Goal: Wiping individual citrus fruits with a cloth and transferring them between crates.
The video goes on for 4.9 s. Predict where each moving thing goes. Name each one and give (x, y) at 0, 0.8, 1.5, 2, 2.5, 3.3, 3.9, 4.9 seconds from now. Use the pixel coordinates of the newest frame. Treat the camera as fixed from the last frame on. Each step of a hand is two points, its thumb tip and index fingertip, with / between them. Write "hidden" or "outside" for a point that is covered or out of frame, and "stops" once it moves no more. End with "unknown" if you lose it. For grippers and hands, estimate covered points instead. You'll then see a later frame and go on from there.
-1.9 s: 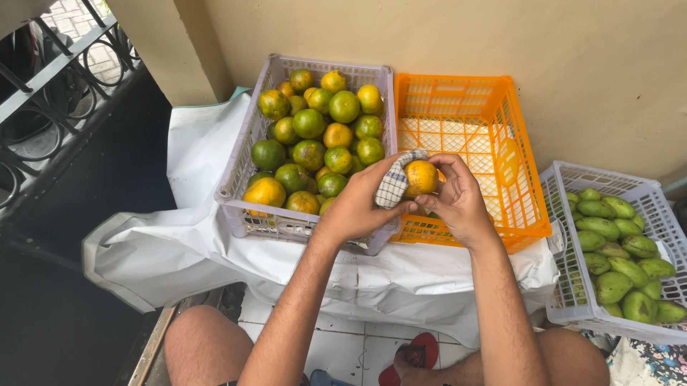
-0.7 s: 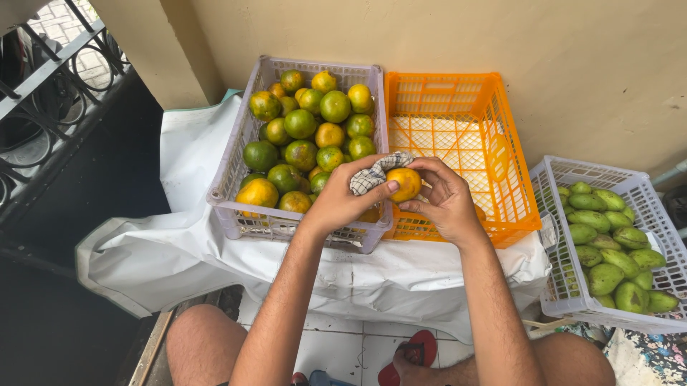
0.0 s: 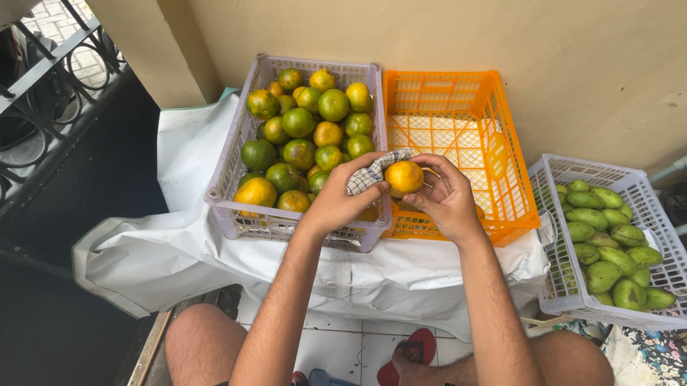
checkered cloth: (370, 174) (384, 180) (329, 164) (343, 177) (344, 175) (342, 171) (341, 169) (291, 144)
yellow-orange citrus fruit: (404, 178) (419, 165) (467, 174) (478, 194) (468, 187) (429, 187) stops
left hand: (383, 189)/(390, 157) (375, 203)/(389, 163) (344, 166)/(333, 161) (353, 187)/(334, 168) (348, 190)/(334, 168) (358, 177)/(333, 166) (347, 169)/(335, 166) (290, 145)/(290, 141)
right hand: (399, 199)/(410, 161) (435, 155)/(435, 160) (463, 178)/(462, 159) (489, 195)/(468, 197) (471, 189)/(460, 180) (427, 196)/(423, 169) (440, 181)/(435, 170) (355, 189)/(324, 176)

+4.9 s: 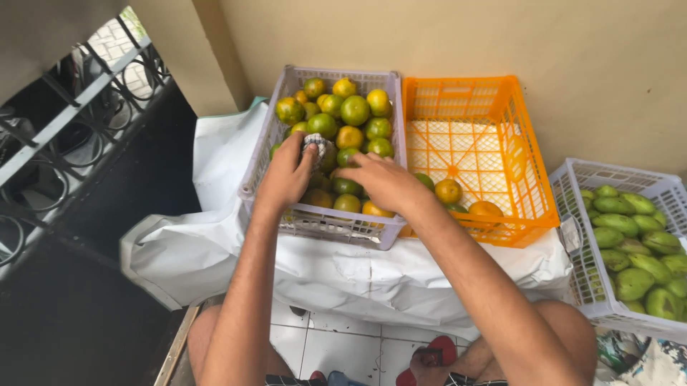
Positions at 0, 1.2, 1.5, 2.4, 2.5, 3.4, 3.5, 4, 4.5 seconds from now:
checkered cloth: (313, 145) (318, 148) (330, 146) (364, 151) (367, 154) (361, 145) (362, 144) (357, 150) (356, 149)
left hand: (313, 145)/(312, 142) (313, 148)/(312, 143) (328, 145)/(331, 138) (367, 166)/(369, 138) (357, 153)/(376, 131) (356, 153)/(368, 128) (356, 152)/(368, 127) (353, 150)/(366, 136) (350, 151)/(363, 133)
right hand: (373, 189)/(344, 176) (387, 151)/(369, 139) (392, 145)/(368, 145) (400, 142)/(381, 147) (393, 146)/(383, 142) (361, 173)/(375, 140) (361, 176)/(376, 140) (358, 175)/(370, 136) (369, 163)/(370, 139)

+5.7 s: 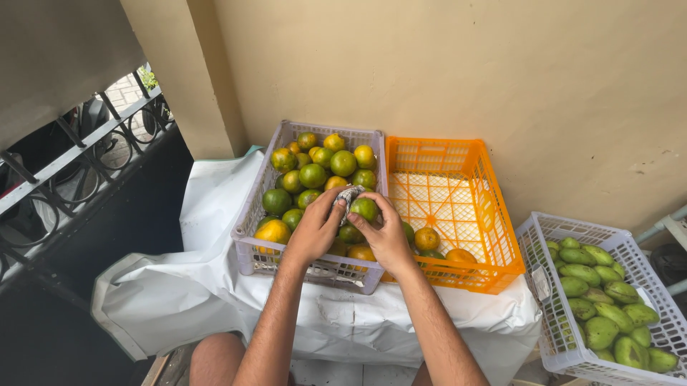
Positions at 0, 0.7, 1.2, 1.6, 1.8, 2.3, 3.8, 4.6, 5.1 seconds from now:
left hand: (340, 200)/(353, 188) (341, 196)/(352, 188) (340, 194)/(346, 183) (339, 196)/(347, 186) (341, 195)/(350, 187) (345, 198)/(352, 185) (350, 210)/(359, 188) stops
right hand: (346, 214)/(356, 199) (357, 214)/(363, 193) (358, 209)/(357, 187) (354, 211)/(362, 191) (352, 214)/(359, 193) (352, 214)/(365, 193) (344, 226)/(357, 196) (344, 232)/(353, 200) (343, 223)/(354, 199)

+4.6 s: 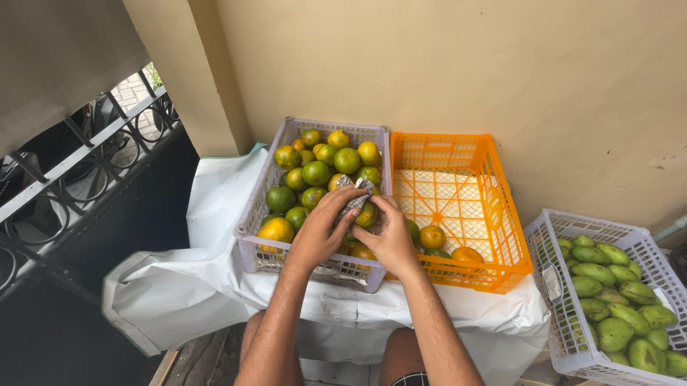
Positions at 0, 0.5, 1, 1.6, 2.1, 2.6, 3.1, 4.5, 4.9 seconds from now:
left hand: (357, 211)/(365, 192) (354, 211)/(366, 194) (354, 204)/(362, 184) (350, 203)/(362, 188) (351, 203)/(364, 185) (353, 205)/(363, 186) (352, 204)/(363, 185) (359, 214)/(369, 194) (364, 219)/(375, 204)
right hand: (350, 230)/(359, 198) (348, 222)/(360, 197) (352, 227)/(369, 192) (350, 225)/(362, 193) (353, 217)/(366, 196) (353, 223)/(365, 195) (350, 222)/(364, 195) (353, 228)/(368, 190) (355, 233)/(364, 198)

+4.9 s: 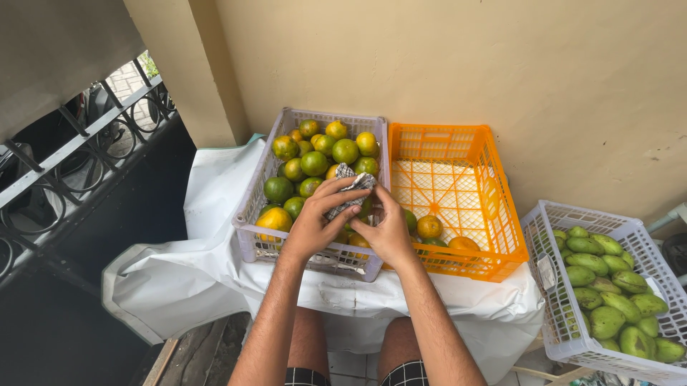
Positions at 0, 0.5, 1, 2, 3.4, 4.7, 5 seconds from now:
checkered cloth: (353, 188) (353, 190) (349, 192) (359, 211) (359, 215) (312, 194) (309, 190)
green citrus fruit: (364, 205) (366, 205) (357, 208) (460, 195) (453, 226) stops
left hand: (358, 207)/(369, 192) (361, 210)/(370, 195) (351, 192)/(364, 181) (353, 194)/(362, 204) (355, 199)/(362, 217) (307, 186)/(313, 189) (306, 182)/(313, 182)
right hand: (349, 222)/(359, 187) (352, 223)/(366, 185) (344, 228)/(355, 192) (453, 201)/(460, 179) (456, 226)/(445, 214) (343, 211)/(333, 185) (332, 204)/(342, 169)

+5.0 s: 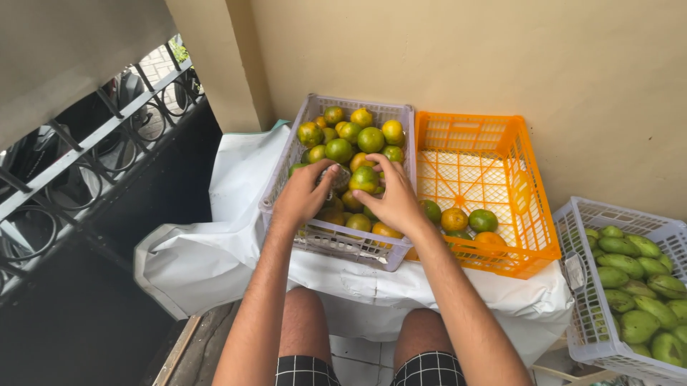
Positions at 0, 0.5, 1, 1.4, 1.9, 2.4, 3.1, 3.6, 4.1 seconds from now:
checkered cloth: (335, 178) (390, 165) (356, 174) (377, 170) (372, 167) (363, 168) (367, 173) stops
green-yellow citrus fruit: (365, 181) (369, 181) (373, 181) (378, 187) (376, 184) (373, 180) (379, 186) (384, 191) (377, 192)
left hand: (332, 170)/(339, 170) (383, 186)/(400, 163) (346, 161)/(356, 161) (368, 171)/(383, 153) (359, 166)/(378, 154) (351, 164)/(368, 156) (367, 175)/(384, 160) (376, 186)/(391, 170) (376, 181)/(390, 167)
right hand: (357, 193)/(368, 158) (378, 197)/(374, 183) (359, 195)/(383, 166) (364, 202)/(381, 168) (362, 199)/(379, 169) (363, 197)/(380, 167) (363, 196)/(379, 175) (365, 194)/(380, 173) (367, 205)/(373, 183)

